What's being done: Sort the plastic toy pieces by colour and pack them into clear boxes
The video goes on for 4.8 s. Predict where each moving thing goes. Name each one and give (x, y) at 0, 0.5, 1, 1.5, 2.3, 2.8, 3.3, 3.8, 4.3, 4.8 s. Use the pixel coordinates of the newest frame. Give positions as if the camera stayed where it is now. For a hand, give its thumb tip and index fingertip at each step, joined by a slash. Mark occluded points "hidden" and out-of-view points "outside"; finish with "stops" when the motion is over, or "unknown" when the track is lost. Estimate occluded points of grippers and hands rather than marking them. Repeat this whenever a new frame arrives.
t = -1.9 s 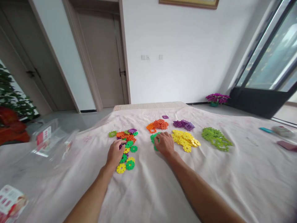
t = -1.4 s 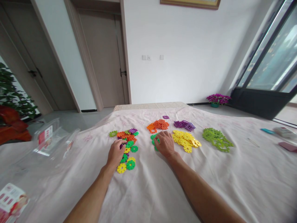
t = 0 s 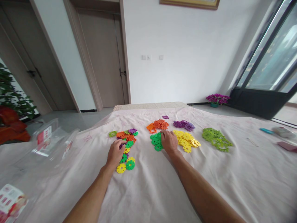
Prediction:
yellow flower disc: (131, 160) (131, 160) (131, 160) (131, 160) (130, 162) (139, 148) (181, 133) hidden hidden hidden
yellow flower disc: (121, 168) (121, 168) (121, 168) (121, 168) (121, 168) (121, 168) (121, 168) (121, 168) (122, 168) (134, 163)
green flower disc: (123, 159) (123, 159) (123, 159) (123, 159) (123, 159) (123, 159) (123, 159) (123, 159) (123, 159) (132, 150)
left hand: (124, 145)/(127, 142) (124, 144)/(127, 142) (124, 145)/(126, 142) (124, 144)/(127, 142) (123, 145)/(126, 142) (124, 145)/(127, 142) (124, 145)/(126, 142) (124, 144)/(126, 142) (116, 169)/(123, 144) (132, 154)/(126, 139)
right hand: (162, 134)/(160, 133) (145, 147)/(142, 145) (131, 164)/(130, 162) (158, 134)/(157, 134) (131, 170)/(130, 159) (142, 146)/(142, 148) (180, 131)/(180, 132) (185, 134)/(186, 131) (170, 132)/(167, 132) (143, 148)/(139, 147)

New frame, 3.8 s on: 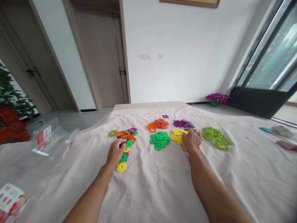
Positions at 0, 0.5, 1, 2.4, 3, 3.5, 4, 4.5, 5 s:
yellow flower disc: (122, 167) (122, 167) (134, 162) hidden hidden hidden hidden hidden hidden
purple toy piece: hidden (119, 150) hidden (123, 145) (123, 146) (126, 148) (133, 156) (152, 131) hidden
green flower disc: (123, 157) (123, 157) (132, 150) hidden (131, 146) stops
left hand: (124, 143)/(126, 141) (116, 168)/(123, 143) (132, 153)/(126, 139) (128, 144)/(127, 141) (128, 145)/(128, 141) (127, 142)/(127, 142) (135, 144)/(134, 137) (127, 141)/(126, 136) (127, 143)/(125, 136)
right hand: (185, 133)/(185, 130) (170, 132)/(166, 131) (143, 148)/(139, 146) (181, 129)/(179, 129) (168, 131)/(165, 130) (142, 148)/(139, 146) (139, 154)/(135, 151) (158, 133)/(155, 130) (188, 124)/(190, 122)

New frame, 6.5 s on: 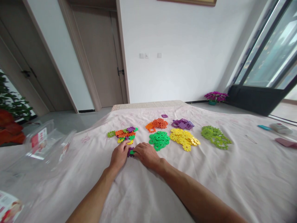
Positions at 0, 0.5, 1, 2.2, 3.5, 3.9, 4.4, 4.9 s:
green flower disc: (132, 152) (155, 135) hidden hidden hidden hidden hidden hidden
purple square piece: (130, 153) (133, 152) (132, 150) (170, 121) hidden hidden hidden hidden
purple gear piece: (130, 129) (130, 129) (130, 129) (130, 129) (130, 129) (130, 129) (141, 130) (142, 144)
lime green toy piece: (111, 134) (111, 134) (111, 134) (111, 134) (114, 133) (117, 134) (124, 134) (124, 134)
yellow flower disc: hidden hidden hidden (131, 142) (131, 142) (131, 144) (128, 146) (126, 164)
left hand: (128, 146)/(131, 141) (129, 147)/(132, 144) (133, 156)/(133, 142) (133, 147)/(134, 145) (116, 135)/(113, 131) (132, 127)/(128, 125) (139, 135)/(136, 131) (135, 144)/(133, 138)
right hand: (134, 154)/(135, 153) (156, 134)/(155, 133) (139, 152)/(138, 145) (174, 121)/(173, 120) (140, 152)/(136, 150) (139, 151)/(137, 154) (143, 150)/(138, 151) (143, 148)/(139, 144)

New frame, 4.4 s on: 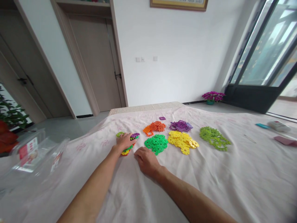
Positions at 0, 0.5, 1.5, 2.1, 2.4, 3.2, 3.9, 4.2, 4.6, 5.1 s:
purple gear piece: (135, 136) (132, 152) (178, 126) hidden hidden hidden hidden hidden hidden hidden
lime green gear piece: hidden hidden (127, 149) hidden hidden hidden (117, 149) (119, 150) (119, 150) (122, 150)
yellow flower disc: (125, 152) (121, 172) (122, 169) stops
left hand: (136, 140)/(133, 135) (131, 150)/(129, 143) (129, 152)/(128, 145) (122, 149)/(124, 146) (117, 148)/(118, 146) (115, 148)/(116, 146) (118, 151)/(120, 145) (120, 150)/(121, 146) (121, 150)/(123, 147) (125, 149)/(126, 146)
right hand: (139, 156)/(135, 158) (139, 153)/(136, 149) (181, 126)/(179, 127) (158, 134)/(154, 131) (137, 143)/(135, 142) (158, 137)/(155, 136) (134, 153)/(133, 152) (135, 153)/(133, 152) (135, 154)/(134, 151) (137, 154)/(134, 149)

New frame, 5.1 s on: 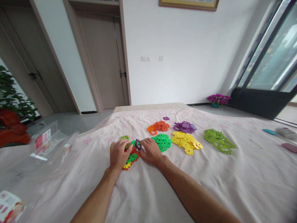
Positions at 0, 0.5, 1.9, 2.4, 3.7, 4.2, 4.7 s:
purple square frame piece: (138, 145) (135, 147) (181, 127) hidden hidden hidden hidden
green flower disc: (134, 157) (134, 157) (134, 157) (134, 157) (133, 156) (141, 149) (146, 146)
left hand: (131, 145)/(131, 143) (131, 146)/(131, 150) (126, 143)/(128, 144) (121, 142)/(123, 141) (118, 143)/(120, 142) stops
right hand: (141, 151)/(139, 146) (138, 153)/(136, 143) (182, 128)/(182, 131) (164, 130)/(162, 131) (135, 158)/(133, 158) (143, 148)/(141, 147) (149, 145)/(145, 142)

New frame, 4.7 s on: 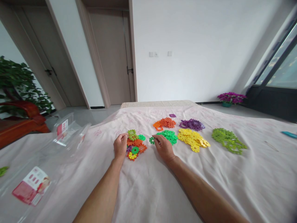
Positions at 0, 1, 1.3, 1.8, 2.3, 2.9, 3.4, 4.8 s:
green flower disc: (135, 151) (136, 152) (144, 145) hidden hidden hidden hidden hidden
orange square piece: (142, 148) (142, 148) (142, 148) (142, 148) (142, 149) (150, 139) (165, 126) hidden
lime green gear piece: (133, 137) (133, 137) (133, 137) (133, 137) (133, 137) (133, 137) (133, 137) (149, 135)
left hand: (126, 136)/(128, 135) (126, 137)/(128, 135) (126, 137)/(128, 135) (127, 138)/(129, 136) (128, 138)/(130, 136) (129, 138)/(130, 137) (129, 138)/(131, 136) (138, 141)/(140, 140)
right hand: (155, 140)/(152, 137) (136, 157)/(134, 155) (145, 145)/(142, 144) (152, 141)/(150, 139) (142, 150)/(144, 150) (154, 138)/(154, 143) (167, 123)/(164, 125) (153, 135)/(151, 136)

